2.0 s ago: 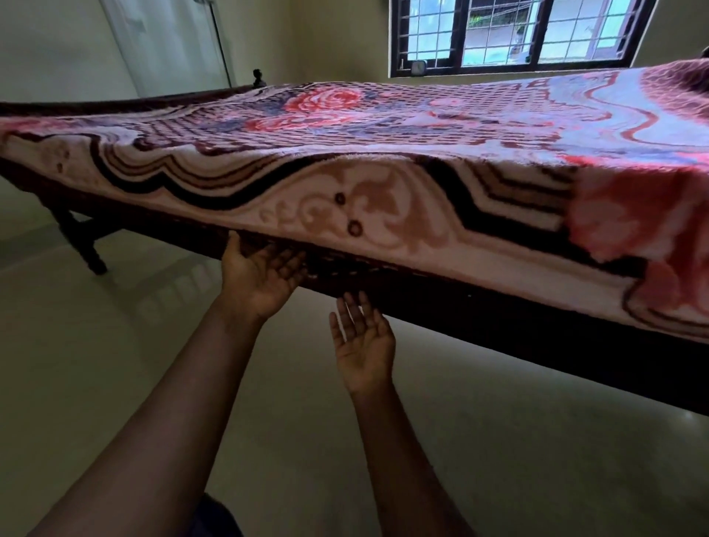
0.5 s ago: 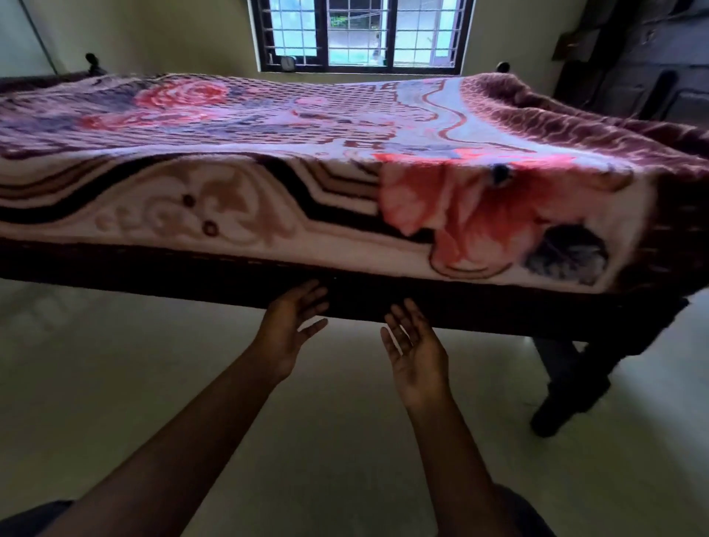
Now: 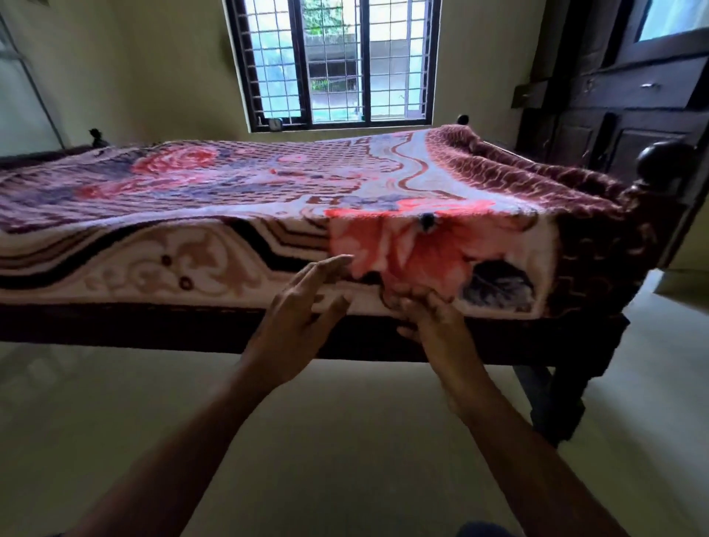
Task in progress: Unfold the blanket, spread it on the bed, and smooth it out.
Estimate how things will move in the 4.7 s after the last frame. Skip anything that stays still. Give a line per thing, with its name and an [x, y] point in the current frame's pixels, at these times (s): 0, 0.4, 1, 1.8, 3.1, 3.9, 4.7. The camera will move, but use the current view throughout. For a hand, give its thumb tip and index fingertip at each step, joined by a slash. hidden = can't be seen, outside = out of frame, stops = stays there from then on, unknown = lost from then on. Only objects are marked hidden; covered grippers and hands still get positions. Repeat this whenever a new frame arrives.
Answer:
maroon and pink floral blanket: [299, 199] [299, 199] [218, 191] [253, 274] [253, 274] [376, 96] [397, 122]

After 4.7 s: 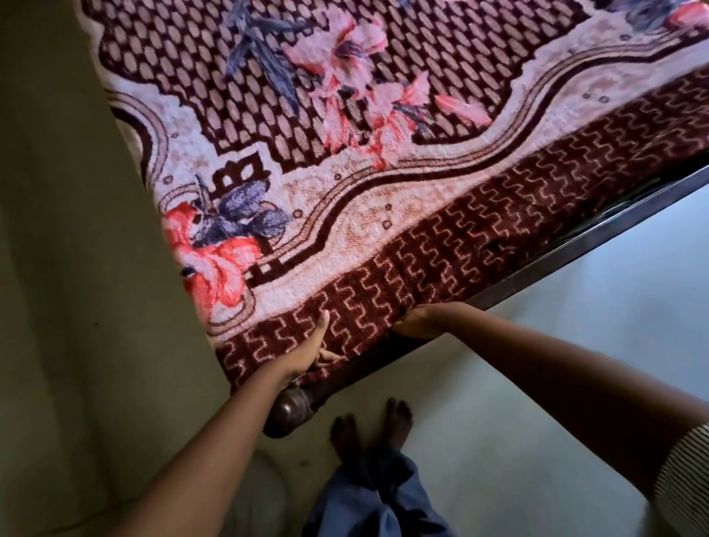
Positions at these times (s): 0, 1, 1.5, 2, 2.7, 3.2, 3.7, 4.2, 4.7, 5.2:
maroon and pink floral blanket: [343, 144] [333, 139] [353, 127] [440, 110] [450, 129] [454, 121] [437, 146] [425, 119] [498, 103] [541, 81]
left hand: [323, 310]/[323, 318] [339, 357]/[329, 372] [395, 335]/[391, 319] [496, 279]/[491, 258] [482, 234]/[474, 268] [495, 243]/[484, 274] [472, 256]/[450, 299] [468, 283]/[459, 311] [570, 225]/[557, 220] [617, 197]/[632, 187]
right hand: [385, 331]/[374, 311] [368, 338]/[377, 338] [452, 303]/[439, 298] [559, 253]/[534, 238] [542, 240]/[540, 248] [539, 241]/[530, 246] [510, 252]/[501, 260] [499, 259]/[501, 263] [614, 199]/[598, 193] [674, 173]/[656, 165]

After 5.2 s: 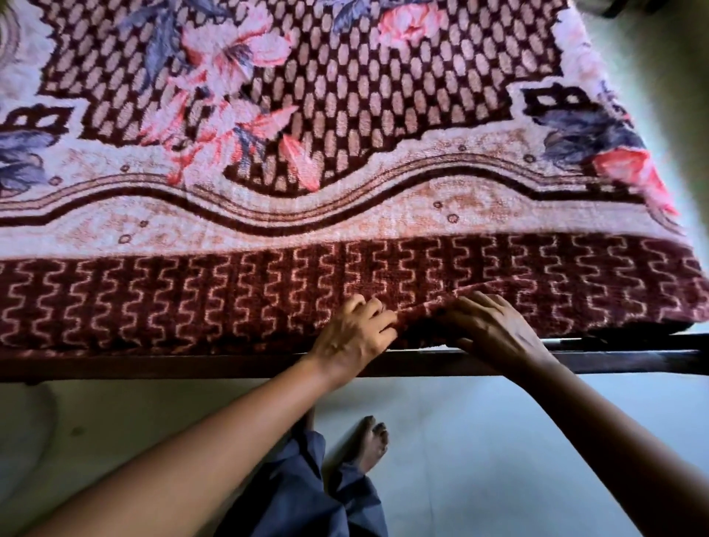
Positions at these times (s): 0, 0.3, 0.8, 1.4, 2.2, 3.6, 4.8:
maroon and pink floral blanket: [321, 155] [334, 154] [338, 156] [324, 156] [400, 178] [474, 174] [487, 137]
left hand: [375, 336]/[390, 333] [396, 358]/[393, 333] [358, 323]/[324, 355] [338, 307]/[336, 326] [505, 310]/[501, 267] [538, 272]/[519, 238] [560, 241]/[525, 221]
right hand: [451, 344]/[439, 322] [454, 320]/[449, 311] [443, 342]/[431, 337] [433, 339]/[440, 352] [597, 328]/[579, 303] [550, 239]/[548, 212] [643, 207]/[661, 187]

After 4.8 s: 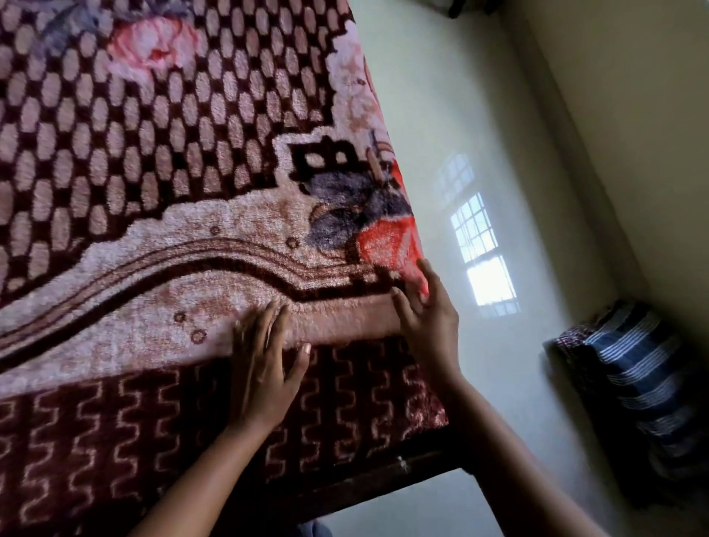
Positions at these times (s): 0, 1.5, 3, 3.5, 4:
maroon and pink floral blanket: [199, 221] [187, 131] [35, 71] [35, 71] [61, 81]
left hand: [306, 338]/[287, 303] [368, 227]/[326, 210] unknown
right hand: [390, 288]/[411, 258] [345, 133]/[362, 103] unknown

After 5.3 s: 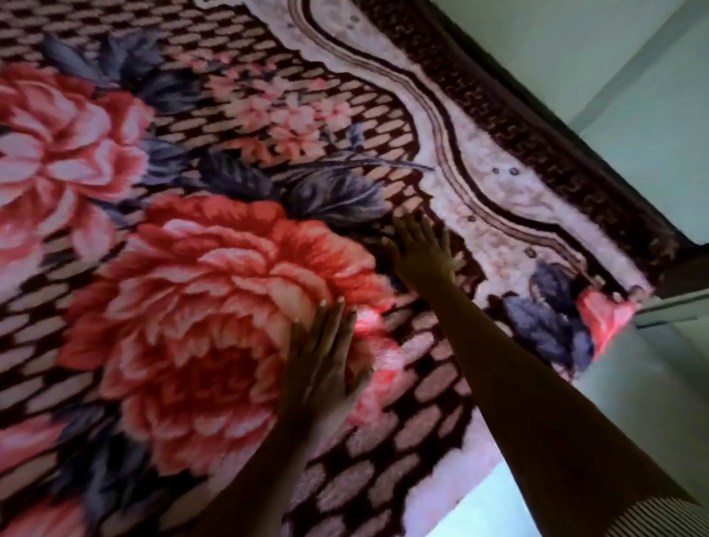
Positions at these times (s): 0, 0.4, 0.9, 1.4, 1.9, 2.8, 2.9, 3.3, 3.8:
maroon and pink floral blanket: [255, 244] [282, 240] [321, 234] [359, 222] [361, 228] [326, 234] [331, 237] [343, 228] [330, 196]

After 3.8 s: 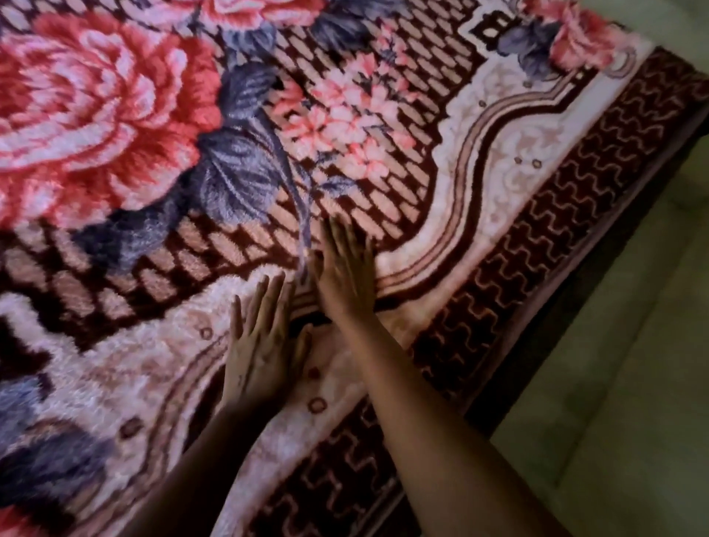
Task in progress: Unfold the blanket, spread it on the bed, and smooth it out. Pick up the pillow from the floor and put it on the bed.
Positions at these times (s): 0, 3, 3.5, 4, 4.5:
maroon and pink floral blanket: [288, 199] hidden [399, 90] [310, 12] [310, 12]

